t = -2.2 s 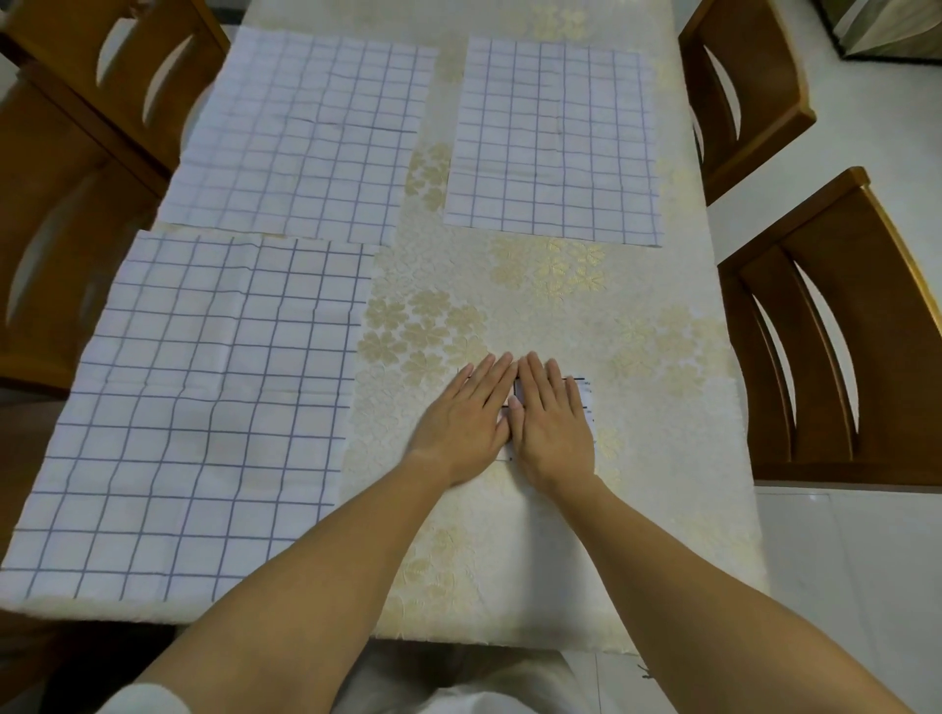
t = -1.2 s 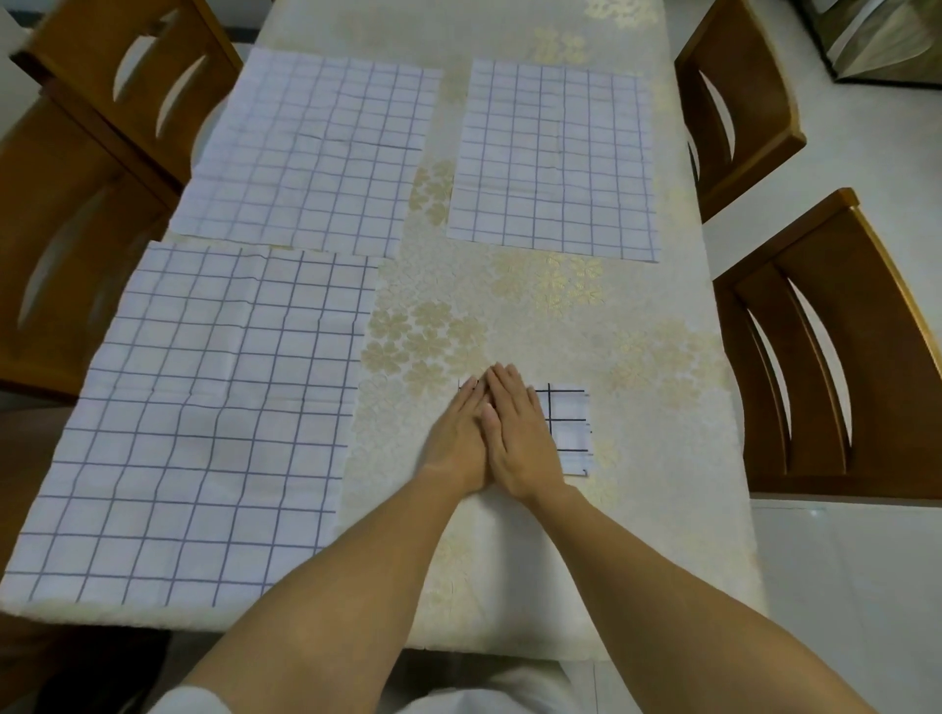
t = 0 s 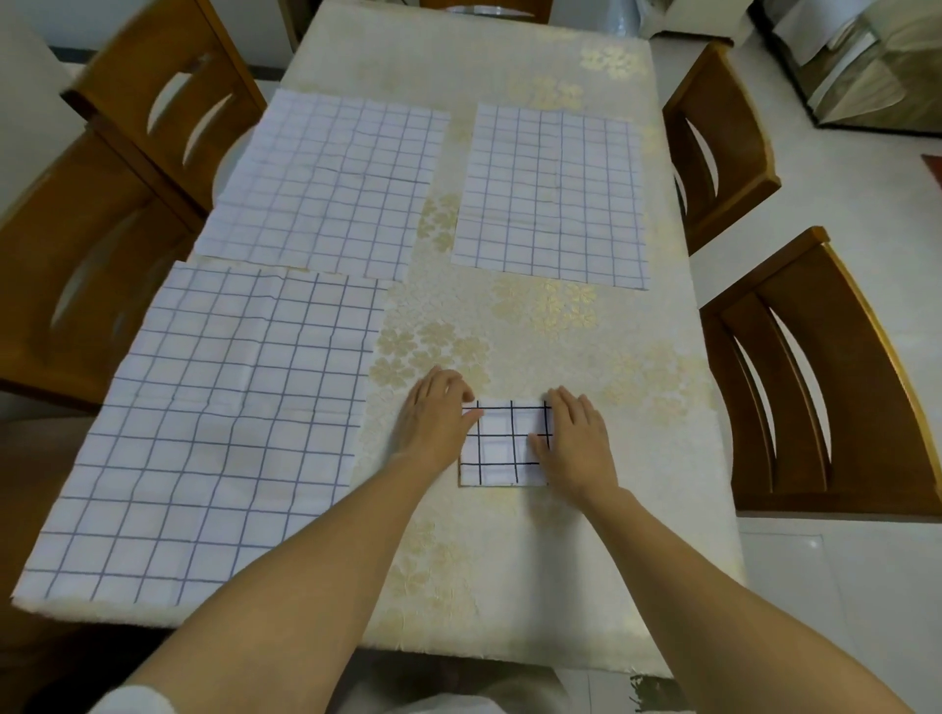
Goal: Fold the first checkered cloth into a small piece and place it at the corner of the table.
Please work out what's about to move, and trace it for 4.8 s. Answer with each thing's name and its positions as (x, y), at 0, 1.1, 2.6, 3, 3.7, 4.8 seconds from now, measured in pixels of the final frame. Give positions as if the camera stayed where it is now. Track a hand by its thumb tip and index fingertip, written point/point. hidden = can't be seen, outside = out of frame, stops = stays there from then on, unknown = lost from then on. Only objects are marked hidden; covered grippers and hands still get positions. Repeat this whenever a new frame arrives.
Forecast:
white checkered cloth: (512, 443) (551, 399) outside outside outside outside
left hand: (477, 409)/(468, 396) (488, 354)/(493, 388) outside outside outside outside
right hand: (533, 432)/(552, 391) (639, 362)/(626, 362) outside outside outside outside

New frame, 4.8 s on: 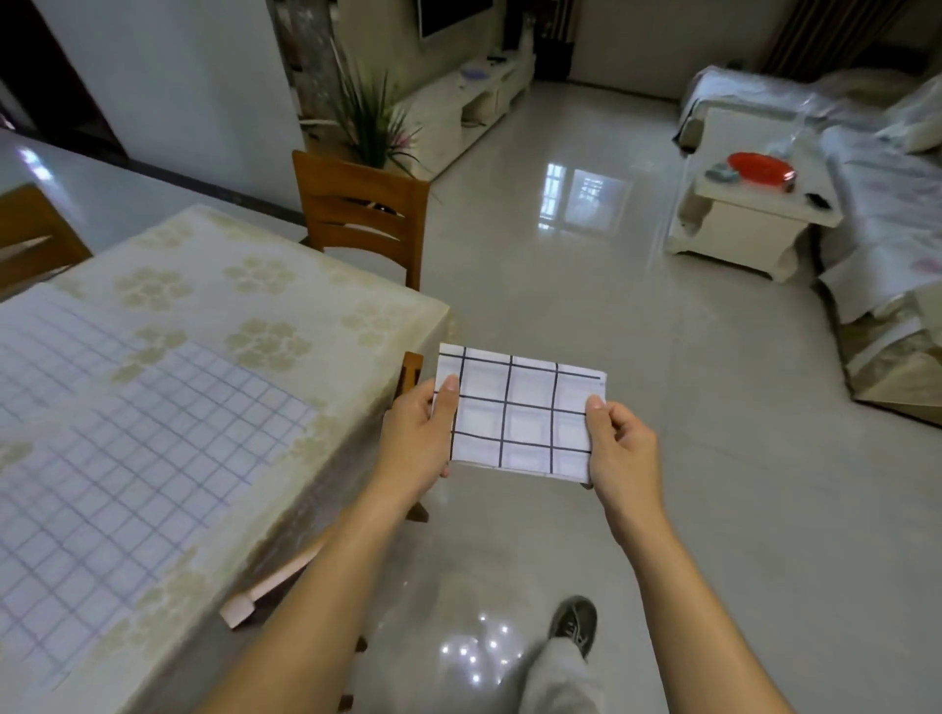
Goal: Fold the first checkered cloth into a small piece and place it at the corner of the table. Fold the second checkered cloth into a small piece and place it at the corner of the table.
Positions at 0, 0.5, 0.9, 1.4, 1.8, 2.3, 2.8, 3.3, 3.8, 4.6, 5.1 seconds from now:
white checkered cloth: (518, 414) (527, 267) (491, 205) (383, 204) (348, 238) (345, 314) (356, 327) (368, 320) (365, 322) (368, 320) (359, 322)
left hand: (451, 378)/(470, 403) (473, 241)/(495, 259) (436, 184)/(445, 197) (333, 193)/(345, 200) (343, 242)/(348, 244) (338, 316)/(341, 318) (371, 330)/(360, 344) (383, 324)/(371, 338) (380, 313)/(344, 320) (383, 309)/(359, 327) (374, 284)/(377, 296)
right hand: (590, 397)/(583, 432) (572, 243)/(571, 260) (526, 185)/(519, 197) (408, 182)/(406, 188) (360, 214)/(367, 213) (364, 288)/(357, 286) (363, 304)/(368, 293) (376, 297)/(381, 281) (368, 300)/(341, 311) (372, 303)/(323, 316) (359, 286)/(344, 297)

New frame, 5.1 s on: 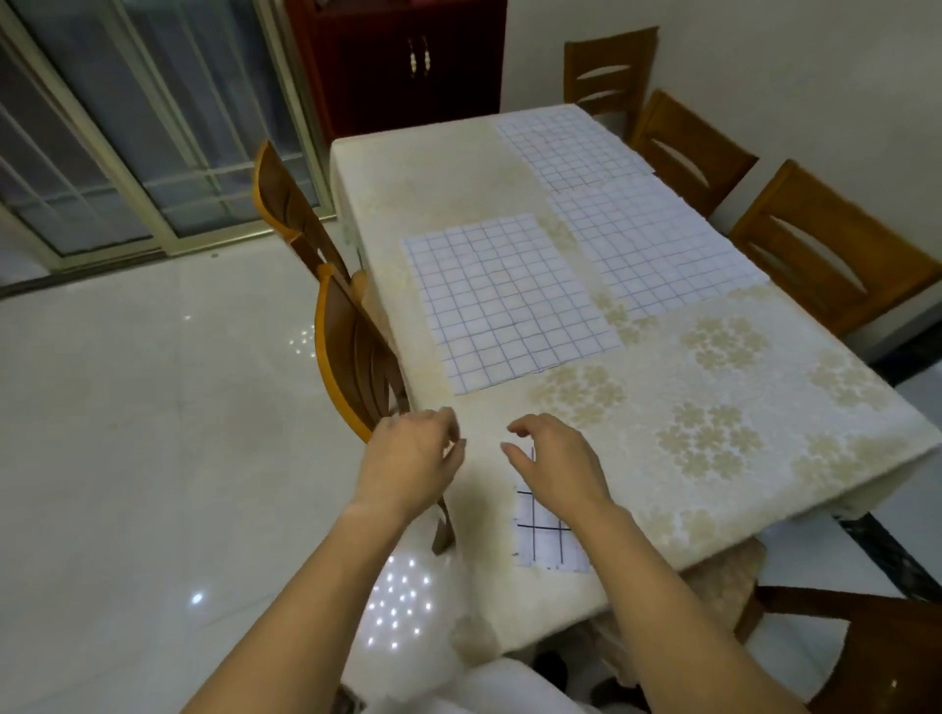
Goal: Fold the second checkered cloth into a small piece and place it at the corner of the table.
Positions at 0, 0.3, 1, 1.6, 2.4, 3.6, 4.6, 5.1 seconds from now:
left hand: (468, 434)/(457, 435) (250, 392)/(246, 392) (108, 252)/(113, 256) (114, 162)/(113, 166) (157, 46)/(161, 51) (299, 1)/(303, 4) (455, 5)/(462, 2) (506, 21)/(515, 21)
right hand: (506, 441)/(511, 425) (339, 393)/(354, 382) (190, 231)/(196, 237) (174, 147)/(176, 157) (192, 39)/(196, 50) (327, 5)/(330, 17) (464, 6)/(466, 17) (501, 31)/(502, 42)

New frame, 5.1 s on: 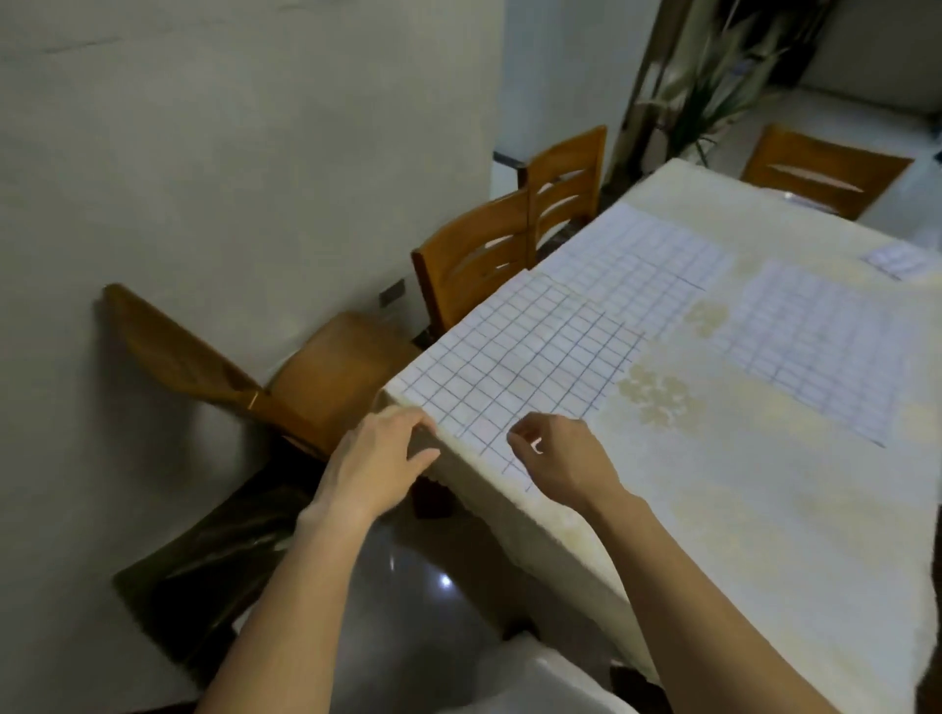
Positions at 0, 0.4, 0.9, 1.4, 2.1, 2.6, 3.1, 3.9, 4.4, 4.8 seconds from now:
white checkered cloth: (518, 368) (518, 368) (518, 368) (530, 366) (526, 370) (559, 411) (620, 447) (622, 443) (631, 446) (633, 454)
left hand: (437, 445)/(436, 422) (419, 363)/(417, 341) (496, 333)/(498, 314) (517, 341)/(527, 315) (524, 344)/(524, 320) (558, 391)/(549, 361) (614, 425)/(606, 391) (608, 431)/(592, 397) (621, 461)/(595, 423) (619, 454)/(604, 415)
right hand: (510, 431)/(510, 433) (482, 363)/(500, 339) (538, 346)/(561, 334) (538, 335)/(557, 323) (533, 350)/(562, 338) (574, 392)/(603, 375) (664, 451)/(692, 432) (643, 469)/(649, 442) (643, 454)/(673, 436) (634, 464)/(686, 450)

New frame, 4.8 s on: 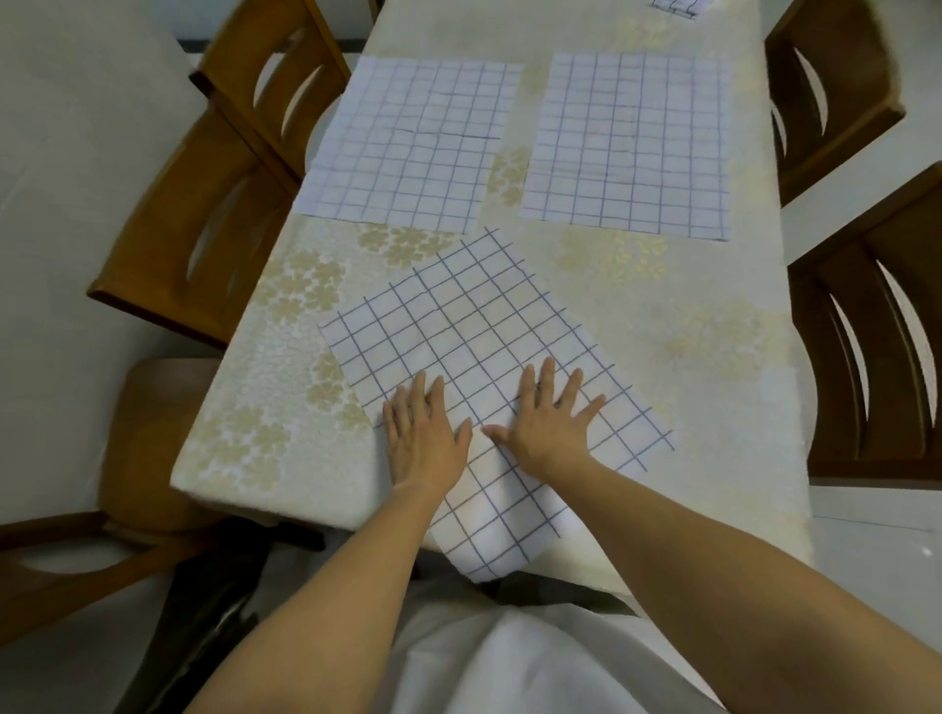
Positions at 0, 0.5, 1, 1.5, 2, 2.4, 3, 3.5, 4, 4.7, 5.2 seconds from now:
white checkered cloth: (489, 395) (490, 398) (495, 392) (505, 389) (499, 389) (500, 386) (496, 392) (499, 388) (503, 389) (492, 389) (473, 382)
left hand: (465, 417)/(433, 377) (493, 432)/(454, 394) (481, 419)/(449, 379) (483, 423)/(461, 366) (484, 375)/(463, 339) (486, 365)/(470, 324) (458, 362)/(438, 327) (495, 353)/(489, 315) (462, 342)/(454, 306) (516, 370)/(506, 334) (495, 365)/(487, 327)
right hand: (486, 418)/(537, 366) (518, 409)/(525, 335) (508, 417)/(543, 345) (518, 412)/(546, 362) (510, 374)/(529, 334) (517, 373)/(546, 337) (509, 367)/(523, 323) (506, 357)/(526, 318) (612, 364)/(656, 337) (647, 377)/(653, 398) (575, 316)/(571, 332)

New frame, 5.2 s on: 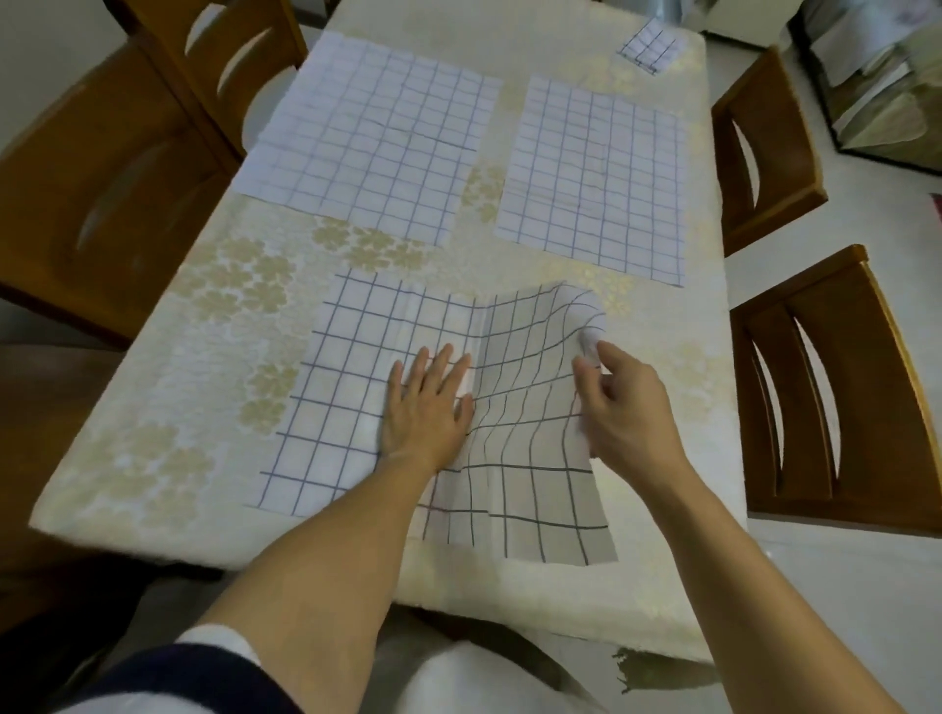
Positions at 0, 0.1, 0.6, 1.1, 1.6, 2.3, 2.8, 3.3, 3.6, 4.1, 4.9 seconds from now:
white checkered cloth: (449, 412) (438, 409) (360, 396) (360, 397) (375, 394) (377, 395) (381, 396) (380, 396) (396, 396) (394, 395) (378, 395)
left hand: (469, 393)/(461, 350) (463, 390)/(458, 347) (324, 327)/(372, 351) (317, 384)/(323, 389) (312, 376)/(302, 344) (446, 419)/(444, 374) (466, 463)/(465, 395) (424, 414)/(406, 365) (371, 394)/(354, 345) (399, 330)/(393, 290) (363, 410)/(358, 365)
right hand: (582, 357)/(571, 371) (546, 346)/(545, 321) (313, 309)/(335, 314) (389, 413)/(419, 380) (405, 406)/(430, 363) (457, 369)/(468, 342) (481, 329)/(493, 300) (440, 354)/(446, 316) (424, 405)/(431, 362) (424, 332)/(435, 296) (373, 435)/(391, 391)

